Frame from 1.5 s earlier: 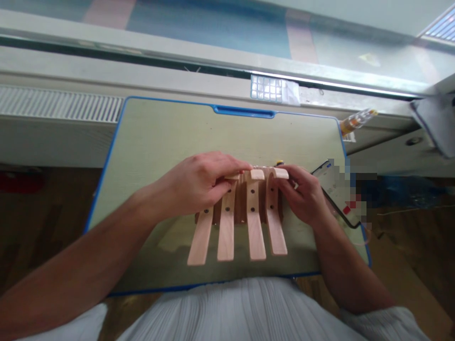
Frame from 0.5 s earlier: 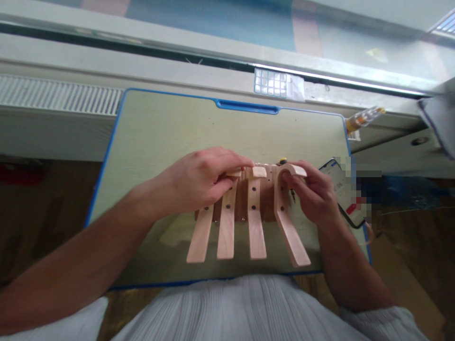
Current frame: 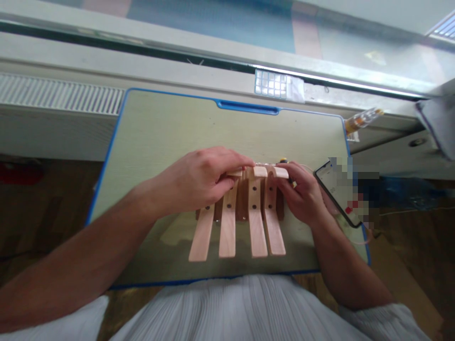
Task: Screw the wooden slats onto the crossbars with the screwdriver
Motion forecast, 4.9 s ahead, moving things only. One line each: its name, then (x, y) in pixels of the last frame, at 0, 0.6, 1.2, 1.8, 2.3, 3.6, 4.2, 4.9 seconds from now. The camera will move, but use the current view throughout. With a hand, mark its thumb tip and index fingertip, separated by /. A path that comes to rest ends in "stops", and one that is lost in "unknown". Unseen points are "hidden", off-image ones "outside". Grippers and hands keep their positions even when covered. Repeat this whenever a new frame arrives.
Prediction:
curved wooden slat: (272, 213) (274, 211) (272, 209) (272, 209) (272, 209) (266, 206) (272, 210) (271, 220)
small metal screw: hidden hidden (175, 172) (216, 186) (269, 204) (274, 192) (274, 192) (266, 199)
left hand: (233, 178)/(255, 168) (244, 180)/(255, 161) (180, 136)/(183, 134) (175, 173)/(170, 171) (263, 217)/(267, 212) (273, 191)/(278, 189) (272, 193)/(277, 195) (267, 201)/(273, 201)
right hand: (275, 177)/(270, 174) (276, 177)/(270, 170) (296, 176)/(301, 168) (299, 201)/(302, 199) (272, 213)/(268, 211) (266, 196)/(264, 180) (268, 199)/(266, 179) (274, 208)/(271, 187)

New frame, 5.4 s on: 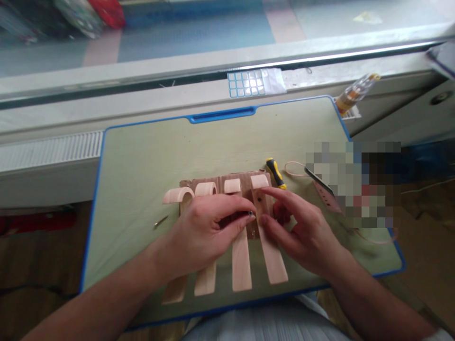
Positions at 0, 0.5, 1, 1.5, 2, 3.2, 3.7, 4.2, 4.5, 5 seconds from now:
curved wooden slat: (268, 237) (266, 234) (265, 226) (264, 225) (264, 225) (265, 229) (265, 233) (268, 238) (268, 238) (265, 233)
small metal screw: (252, 214) (256, 210) (262, 197) (260, 194) (258, 194) hidden hidden hidden hidden (258, 206)
left hand: (250, 216)/(258, 217) (252, 209)/(264, 206) (261, 197)/(268, 196) (258, 191)/(262, 192) (256, 193)/(258, 194) (253, 198)/(259, 198) (252, 197)/(259, 197) (254, 198)/(258, 198) (253, 199)/(261, 198) (255, 207)/(254, 203)
right hand: (264, 219)/(258, 192) (262, 215)/(257, 193) (261, 211)/(256, 190) (262, 211)/(256, 191) (262, 210)/(256, 188) (262, 211)/(255, 190) (262, 211)/(255, 188) (263, 212)/(255, 190) (262, 213)/(255, 191) (280, 183)/(283, 181)

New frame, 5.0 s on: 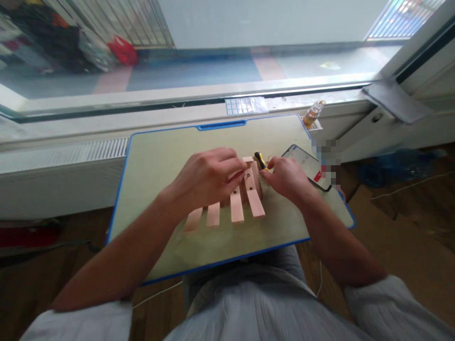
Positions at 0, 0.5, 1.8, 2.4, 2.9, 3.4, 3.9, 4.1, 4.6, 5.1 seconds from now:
yellow and black screwdriver: (261, 162) (269, 155) (274, 156) (268, 158) (262, 156) (260, 155) (256, 159) (258, 159) (259, 155) (262, 157)
left hand: (245, 171)/(245, 174) (248, 184)/(243, 175) stops
right hand: (265, 171)/(267, 171) (273, 160)/(277, 171) (259, 161)/(265, 163) (253, 163)/(262, 164) (251, 167)/(254, 149) (253, 163)/(252, 156) (262, 168)/(251, 163) (258, 166)/(253, 163) (257, 162)/(256, 154) (254, 161)/(258, 158)

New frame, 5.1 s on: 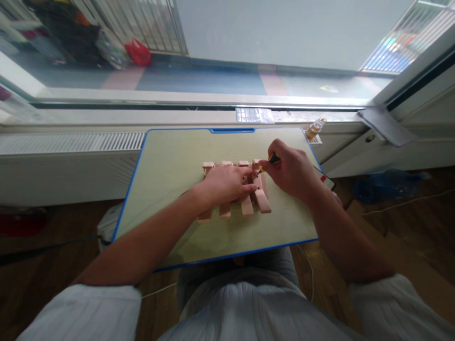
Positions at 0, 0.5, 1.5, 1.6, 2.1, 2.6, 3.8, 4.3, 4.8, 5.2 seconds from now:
left hand: (257, 186)/(254, 177) (257, 186)/(254, 177) (256, 186)/(252, 178) (256, 186)/(251, 179) (256, 186)/(252, 177) (256, 186)/(252, 179) (257, 186)/(250, 179) (251, 180)/(249, 179) (268, 154)/(265, 149) (267, 156)/(269, 154)
right hand: (264, 163)/(268, 161) (268, 169)/(266, 165) (265, 166)/(258, 157) (262, 165)/(260, 159) (264, 166)/(257, 156) (266, 170)/(259, 162) (254, 165)/(268, 160) (256, 162)/(271, 164) (254, 162)/(272, 163) (252, 168)/(265, 163)

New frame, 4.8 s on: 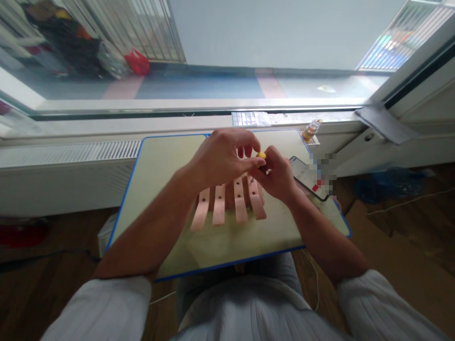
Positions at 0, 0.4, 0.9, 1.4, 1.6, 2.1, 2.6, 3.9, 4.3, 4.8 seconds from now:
left hand: (262, 160)/(258, 154) (261, 161)/(262, 159) (259, 164)/(269, 160) (263, 164)/(258, 159) (262, 162)/(263, 158) (265, 169)/(270, 157) (264, 164)/(269, 161) (261, 169)/(272, 162) (264, 167)/(263, 161) (262, 166)/(268, 155)
right hand: (249, 167)/(267, 168) (247, 174)/(260, 168) (255, 177)/(256, 172) (251, 175)/(254, 172) (254, 175)/(255, 169) (254, 175)/(260, 169) (255, 174)/(254, 169) (255, 177)/(260, 168) stops

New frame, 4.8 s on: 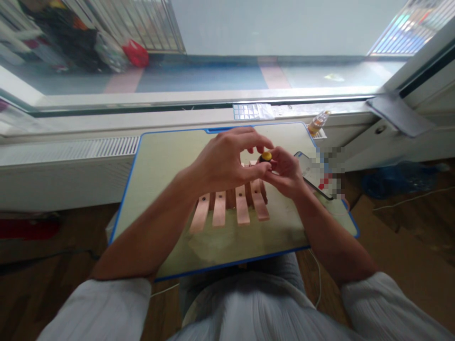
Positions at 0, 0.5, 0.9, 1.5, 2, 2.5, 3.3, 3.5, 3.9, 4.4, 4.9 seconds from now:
left hand: (264, 164)/(271, 152) (264, 161)/(266, 158) (260, 160)/(269, 153) (262, 160)/(267, 156) (260, 164)/(268, 153) (263, 160)/(267, 157) (264, 162)/(262, 159) (261, 161)/(265, 158) (259, 164)/(271, 157) (263, 162)/(264, 160) (262, 165)/(269, 160)
right hand: (256, 174)/(263, 166) (254, 175)/(256, 165) (255, 174)/(256, 164) (254, 173)/(256, 162) (254, 173)/(261, 166) (254, 173)/(257, 162) (251, 176)/(260, 167) (254, 173)/(254, 165) (253, 174)/(259, 167) (251, 176)/(257, 167) (254, 174)/(256, 171)

